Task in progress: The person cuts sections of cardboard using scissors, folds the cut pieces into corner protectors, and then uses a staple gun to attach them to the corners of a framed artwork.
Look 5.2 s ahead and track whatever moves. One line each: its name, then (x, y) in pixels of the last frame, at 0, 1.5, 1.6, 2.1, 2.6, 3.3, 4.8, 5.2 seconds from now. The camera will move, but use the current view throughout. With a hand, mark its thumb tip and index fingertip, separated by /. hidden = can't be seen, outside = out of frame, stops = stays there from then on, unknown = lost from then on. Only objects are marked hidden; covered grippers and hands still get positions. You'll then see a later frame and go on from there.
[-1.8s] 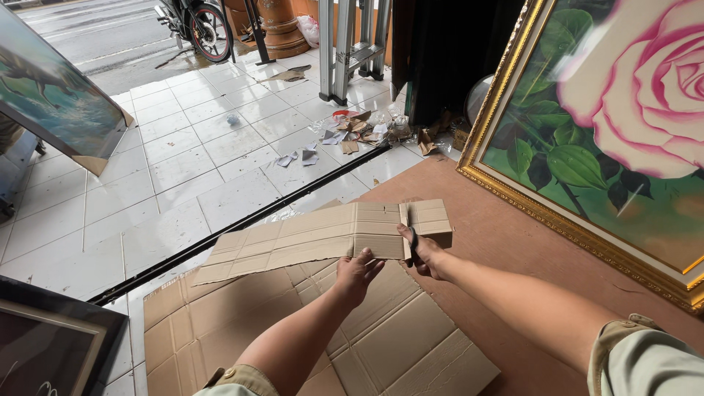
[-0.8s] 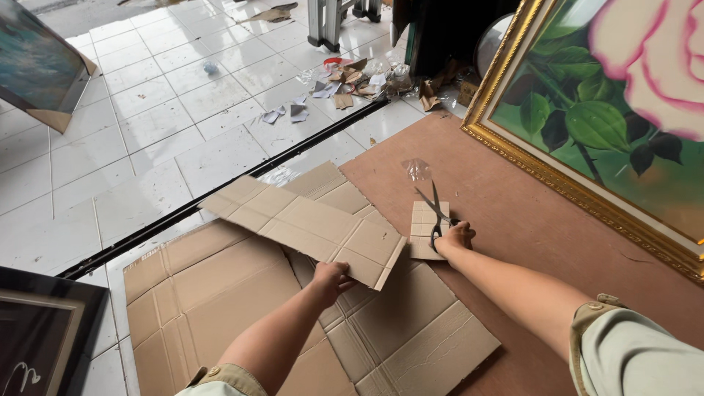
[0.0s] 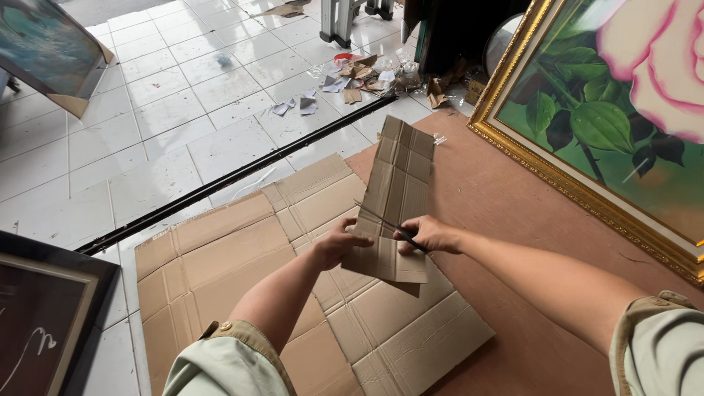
black-handled scissors: (396, 228) (374, 198) (378, 199) (382, 277) (369, 273) (372, 267) (377, 256) (378, 253)
long cardboard strip: (396, 196) (395, 188) (397, 189) (381, 197) (398, 201) (398, 200) (429, 210) (430, 207)
small rectangular cardboard piece(s): (405, 275) (327, 222) (325, 223) (306, 231) (316, 234) (320, 232) (340, 243) (336, 238)
left hand: (384, 235)/(364, 221) (328, 215)/(319, 227) (325, 216)/(314, 228) (304, 225)/(292, 232) (314, 221)/(303, 229) (313, 218)/(300, 230) (337, 224)/(316, 233) (340, 226)/(319, 236)
right hand: (385, 263)/(386, 241) (342, 222)/(357, 205) (349, 226)/(363, 212) (378, 280)/(391, 313) (359, 275)/(374, 308) (361, 265)/(374, 302) (358, 254)/(376, 284) (355, 250)/(376, 278)

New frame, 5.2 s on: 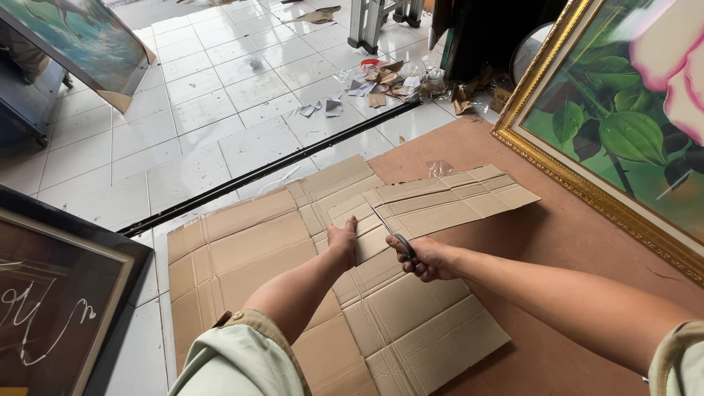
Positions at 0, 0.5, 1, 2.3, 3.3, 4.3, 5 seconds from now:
black-handled scissors: (398, 240) (396, 233) (403, 223) (458, 219) (436, 209) (437, 211) (430, 199)
long cardboard strip: (449, 202) (452, 208) (471, 216) (505, 233) (489, 242) (486, 261) (486, 259)
small rectangular cardboard piece(s): (359, 225) (356, 224) (375, 223) (417, 255) (402, 255) stops
left hand: (363, 215)/(342, 225) (357, 206)/(332, 211) (375, 208)/(360, 218) (413, 248)/(383, 253) (410, 258)/(402, 254) (412, 253)/(399, 243) (415, 242)/(412, 239)
right hand: (377, 235)/(395, 263) (386, 228)/(394, 272) (379, 214)/(392, 249) (435, 223)/(443, 240) (411, 214)/(421, 229) (415, 209)/(421, 233) (403, 207)/(417, 212)

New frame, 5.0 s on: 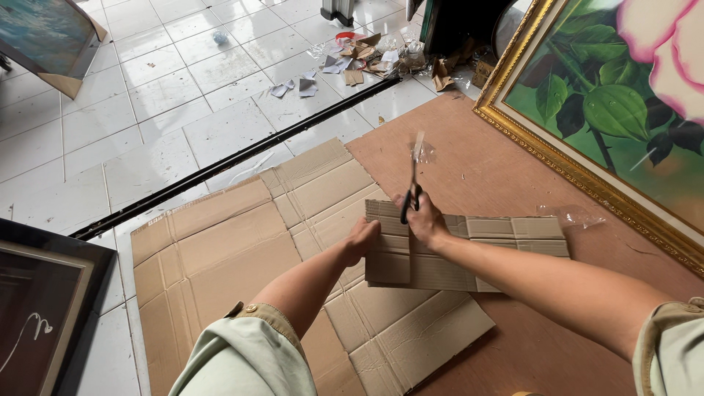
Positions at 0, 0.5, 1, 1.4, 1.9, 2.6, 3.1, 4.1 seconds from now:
black-handled scissors: (414, 185) (390, 188) (419, 188) (410, 193) (413, 291) (390, 249) (391, 241) (385, 226)
long cardboard strip: (473, 246) (470, 262) (468, 230) (452, 209) (398, 194) (420, 160) (437, 160) (450, 188)
small rectangular cardboard piece(s): (388, 242) (392, 247) (382, 230) (370, 222) (329, 220) (336, 207) (344, 207) (353, 211)
left hand: (399, 230)/(396, 227) (391, 222)/(388, 222) (378, 211)/(369, 214) (372, 208)/(356, 207) (327, 213)/(310, 217) (340, 200)/(322, 201) (348, 199)/(335, 195) (358, 203)/(339, 194)
right hand: (384, 196)/(400, 199) (371, 207)/(383, 197) (396, 181)/(401, 206) (393, 180)/(388, 205) (404, 294)/(413, 327) (368, 251)/(384, 279) (370, 237)/(383, 270) (371, 224)/(381, 271)

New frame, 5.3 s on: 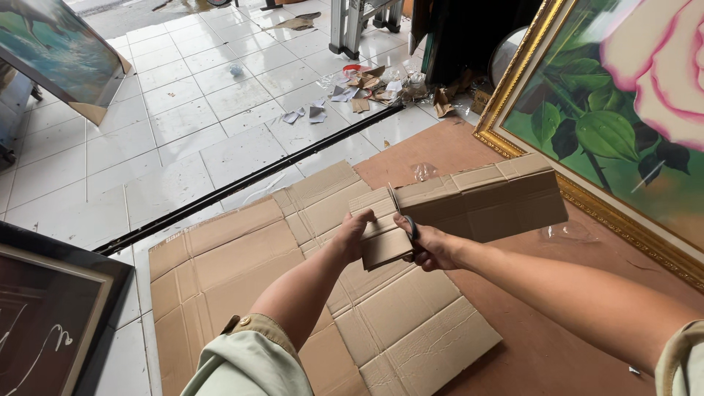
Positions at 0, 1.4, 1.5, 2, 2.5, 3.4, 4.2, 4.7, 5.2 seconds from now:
black-handled scissors: (404, 220) (457, 210) (446, 213) (441, 218) (416, 216) (401, 215) (384, 252) stops
long cardboard strip: (475, 202) (485, 229) (484, 231) (482, 235) (449, 234) (427, 215) (400, 166) (402, 160) (408, 155)
small rectangular cardboard piece(s): (381, 229) (414, 251) (419, 251) (411, 256) (379, 249) (355, 235) (329, 209) (331, 208) (335, 209)
left hand: (385, 219)/(368, 212) (408, 255)/(385, 250) (407, 253)/(388, 250) (422, 268)/(393, 257) (379, 239)/(363, 241) (349, 221)/(335, 220) (324, 203)/(315, 203) (328, 204)/(316, 203) (332, 205)/(319, 201)
right hand: (381, 211)/(393, 246) (437, 213)/(443, 229) (425, 215)/(431, 233) (424, 214)/(426, 237) (394, 215)/(396, 238) (373, 224)/(373, 235) (363, 260)/(379, 285) (364, 264)/(385, 282) (364, 257)/(386, 276)

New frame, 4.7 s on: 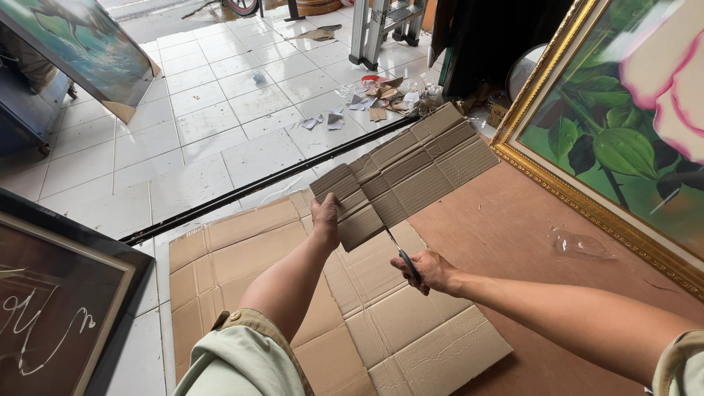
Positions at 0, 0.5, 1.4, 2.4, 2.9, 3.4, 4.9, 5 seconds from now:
black-handled scissors: (400, 252) (402, 247) (398, 242) (406, 223) (402, 242) (395, 241) (422, 216) (418, 219)
long cardboard strip: (420, 163) (427, 158) (445, 186) (461, 197) (461, 225) (450, 244) (453, 235) (456, 236)
small rectangular cardboard piece(s): (348, 207) (351, 207) (362, 219) (379, 227) (380, 251) (375, 250) (408, 249) (405, 249)
left hand: (345, 202)/(333, 201) (350, 202)/(336, 200) (358, 210)/(349, 206) (381, 224)/(369, 218) (381, 248)/(365, 244) (374, 248)/(363, 251) (403, 243)/(386, 239) (406, 243)/(386, 243)
right hand: (378, 261)/(399, 280) (380, 254)/(400, 274) (383, 242)/(394, 282) (387, 224)/(397, 250) (382, 241)/(402, 269) (376, 240)/(396, 263) (403, 225)/(418, 231) (401, 227)/(414, 233)

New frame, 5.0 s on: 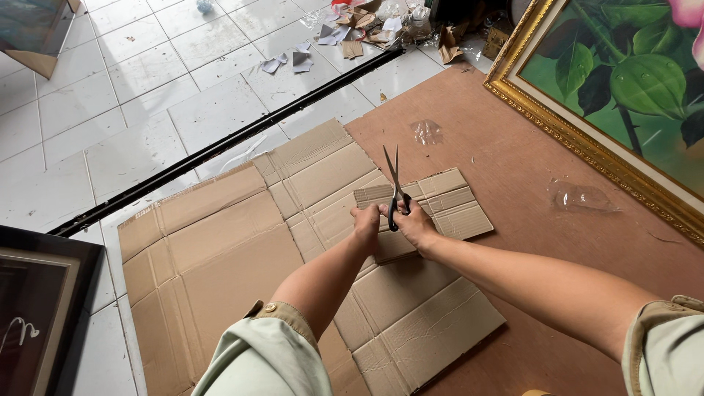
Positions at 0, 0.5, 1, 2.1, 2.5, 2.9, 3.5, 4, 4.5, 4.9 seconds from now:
black-handled scissors: (396, 189) (419, 195) (410, 178) (451, 153) (379, 176) (374, 163) (379, 225) stops
long cardboard strip: (442, 209) (444, 214) (434, 194) (394, 116) (405, 143) (429, 175) (334, 115) (355, 114) (366, 123) (369, 121)
small rectangular cardboard piece(s): (383, 222) (383, 228) (361, 207) (331, 163) (324, 180) (344, 196) (277, 170) (294, 169) (300, 173) (303, 173)
left hand: (382, 217)/(360, 215) (384, 232)/(362, 220) (362, 209)/(352, 200) (326, 163)/(312, 170) (330, 190)/(319, 186) (341, 194)/(327, 178) (274, 172)/(254, 163) (291, 169)/(273, 159) (299, 179)/(281, 166) (303, 177)/(286, 165)
right hand: (374, 203)/(392, 205) (394, 190)/(398, 208) (378, 183)/(380, 191) (418, 145)/(427, 165) (330, 202)/(352, 164) (329, 188)/(350, 145) (359, 238)/(377, 259) (343, 237)/(372, 257) stops

